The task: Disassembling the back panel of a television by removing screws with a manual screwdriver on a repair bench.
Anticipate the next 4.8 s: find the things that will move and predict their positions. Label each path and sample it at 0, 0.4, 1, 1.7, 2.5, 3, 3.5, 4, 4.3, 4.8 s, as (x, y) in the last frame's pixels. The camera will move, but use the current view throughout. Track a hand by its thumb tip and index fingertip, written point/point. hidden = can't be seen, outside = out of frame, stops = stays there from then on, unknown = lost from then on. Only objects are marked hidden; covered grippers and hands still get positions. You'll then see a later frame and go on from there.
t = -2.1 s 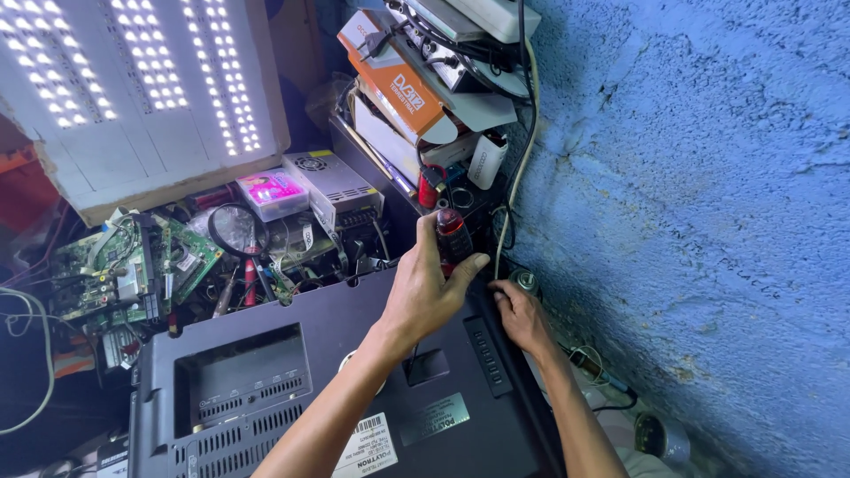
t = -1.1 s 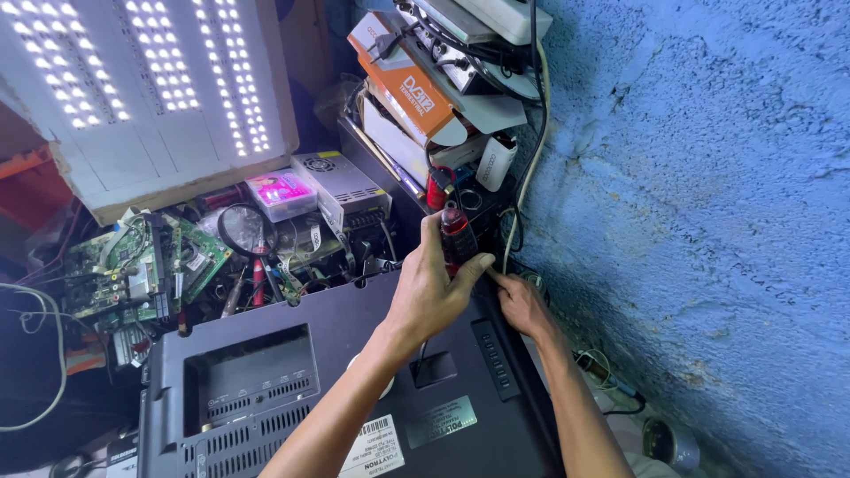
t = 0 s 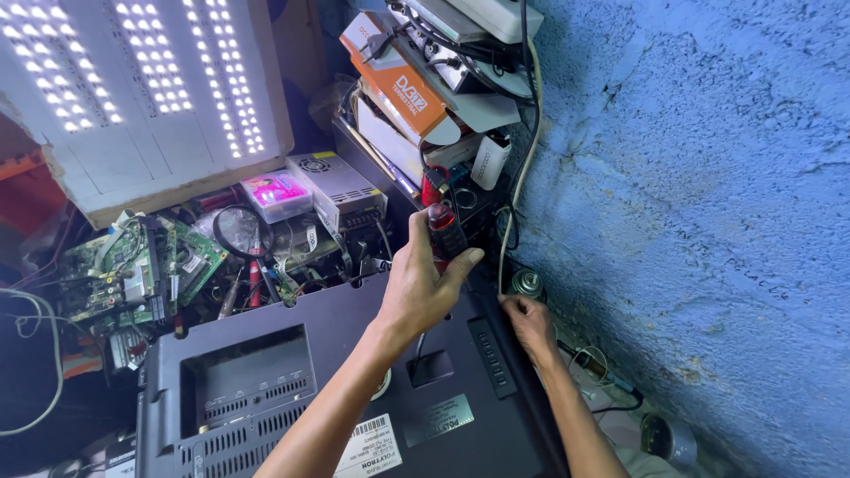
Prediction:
red and black screwdriver: (446, 238) (446, 236) (443, 234) (441, 231) (436, 230) (436, 229) (402, 220) (329, 241) (338, 236) (383, 287)
left hand: (475, 255)/(445, 219) (475, 254)/(444, 217) (473, 251)/(442, 215) (471, 251)/(438, 213) (468, 246)/(435, 210) (469, 243)/(438, 213) (438, 235)/(398, 200) (367, 253)/(319, 221) (374, 254)/(331, 215) (410, 313)/(384, 263)
right hand: (498, 297)/(495, 298) (500, 287)/(477, 265) (495, 259)/(486, 255) (500, 258)/(484, 261) (506, 290)/(494, 292) (524, 338)/(513, 325) (499, 302)/(497, 297) (367, 292)/(372, 280) (351, 301)/(371, 313) (399, 327)/(413, 331)

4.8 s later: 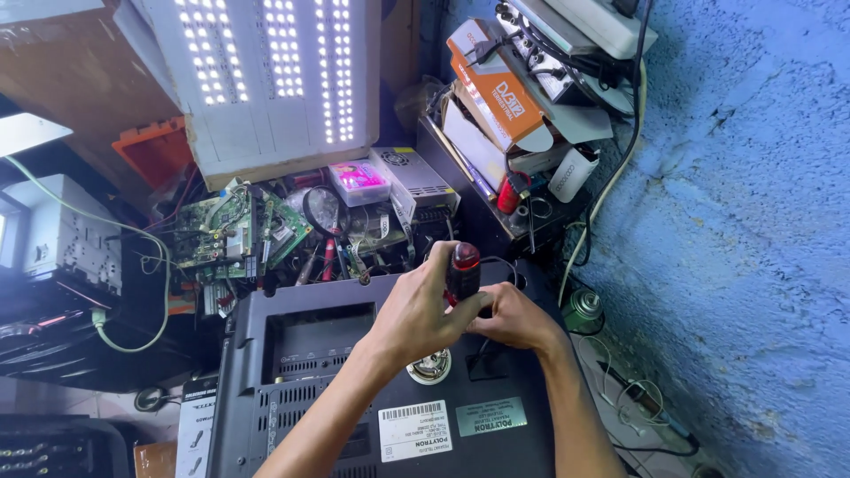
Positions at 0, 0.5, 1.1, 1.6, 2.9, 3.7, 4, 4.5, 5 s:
red and black screwdriver: (462, 276) (469, 281) (461, 285) (459, 285) (468, 294) (461, 292) (459, 289) (457, 289) (469, 292)
left hand: (485, 304)/(466, 254) (466, 312)/(462, 276) (462, 313)/(457, 291) (467, 313)/(457, 295) (465, 315)/(461, 289) (459, 315)/(459, 296) (459, 315)/(453, 290) (467, 316)/(454, 304) (480, 319)/(453, 317)
right hand: (460, 320)/(473, 326) (456, 317)/(460, 326) (453, 321)/(458, 325) (454, 321)/(464, 323) (450, 323)/(460, 330) (453, 323)/(461, 328) (453, 321)/(460, 326) (467, 318)/(465, 329) (508, 291)/(491, 282)

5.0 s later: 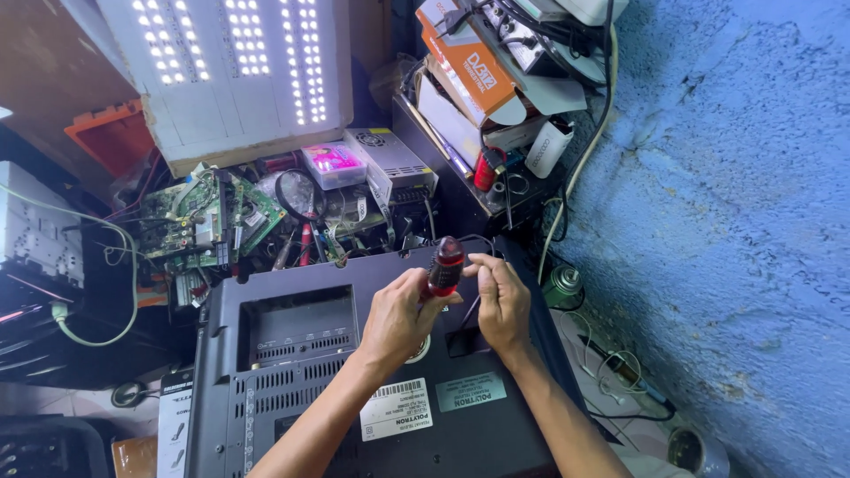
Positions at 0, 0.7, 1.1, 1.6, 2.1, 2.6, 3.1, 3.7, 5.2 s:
red and black screwdriver: (445, 271) (414, 262) (414, 263) (415, 264) (415, 263) (419, 265) (364, 245) (341, 229) (390, 215)
left hand: (456, 296)/(430, 296) (437, 291)/(425, 294) (435, 290)/(428, 294) (436, 291)/(429, 295) (439, 291)/(428, 294) (440, 292)/(433, 295) (400, 258)/(387, 267) (375, 249)/(356, 251) (413, 238)/(384, 203)
right hand: (485, 269)/(468, 260) (434, 324)/(449, 280) (447, 367)/(482, 310) (451, 348)/(468, 286) (476, 383)/(493, 319) (480, 326)/(497, 294) (444, 293)/(440, 280) (412, 254)/(397, 249) (400, 260)/(413, 265)

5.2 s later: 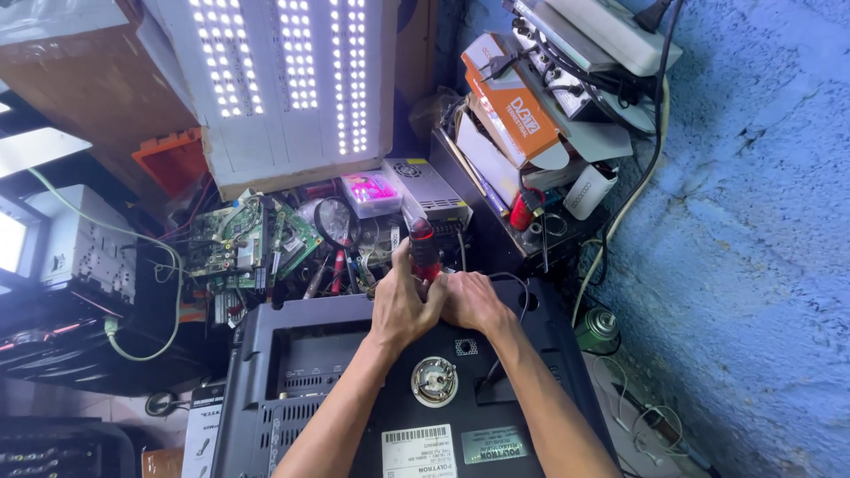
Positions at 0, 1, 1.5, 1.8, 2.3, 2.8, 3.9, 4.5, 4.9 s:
left hand: (446, 278)/(419, 241) (441, 269)/(422, 246) (445, 275)/(427, 245) (446, 274)/(425, 242) (439, 268)/(416, 241) (441, 267)/(418, 237) (448, 269)/(424, 225) (438, 262)/(416, 235) (451, 278)/(425, 249)

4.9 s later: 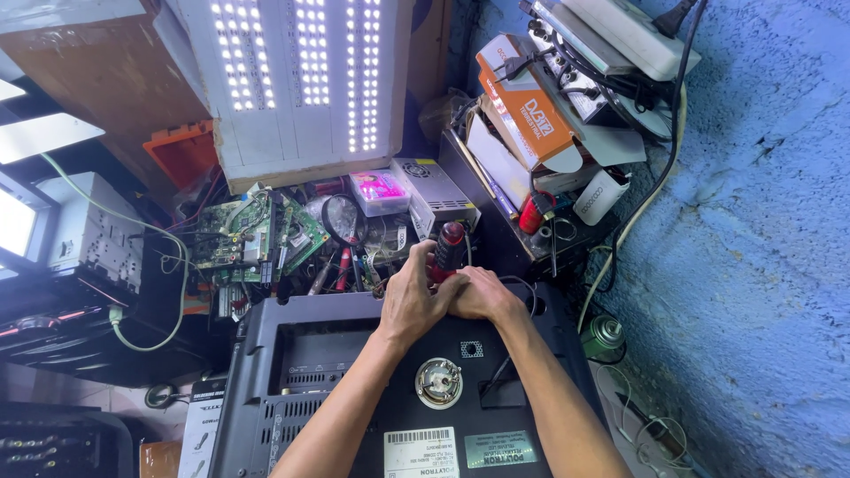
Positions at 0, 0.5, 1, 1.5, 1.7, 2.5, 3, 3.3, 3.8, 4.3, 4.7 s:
left hand: (459, 277)/(433, 246) (463, 282)/(444, 279) (465, 282)/(444, 277) (464, 280)/(444, 275) (460, 279)/(441, 272) (462, 272)/(440, 268) (462, 278)/(442, 271) (460, 281)/(444, 273) (460, 280)/(445, 264) (462, 282)/(440, 267) (457, 281)/(442, 275)

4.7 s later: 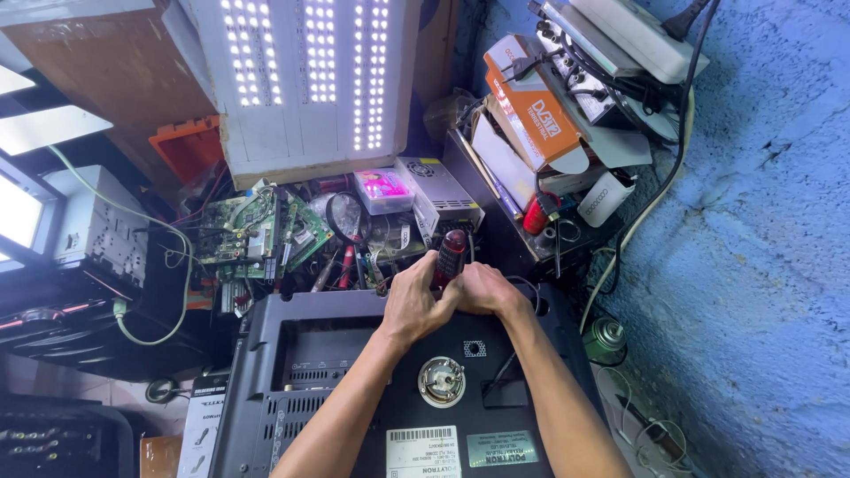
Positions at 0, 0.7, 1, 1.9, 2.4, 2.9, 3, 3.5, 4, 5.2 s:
red and black screwdriver: (450, 259) (449, 257) (444, 253) (392, 246) (389, 257) stops
left hand: (461, 280)/(446, 274) (463, 275)/(444, 258) (459, 270)/(440, 260) (414, 259)/(393, 256) (404, 270)/(385, 262) (399, 273)/(377, 271) (397, 272)/(375, 270) (394, 271)/(378, 267) (394, 268)/(377, 265) (405, 272)/(378, 272)
right hand: (446, 294)/(458, 300) (462, 291)/(462, 299) (455, 292)/(455, 298) (406, 282)/(416, 295) (390, 298)/(401, 298) (387, 297)/(405, 305) (387, 298)/(408, 305) (388, 297)/(409, 307) (386, 294)/(409, 305) (391, 297)/(402, 301)

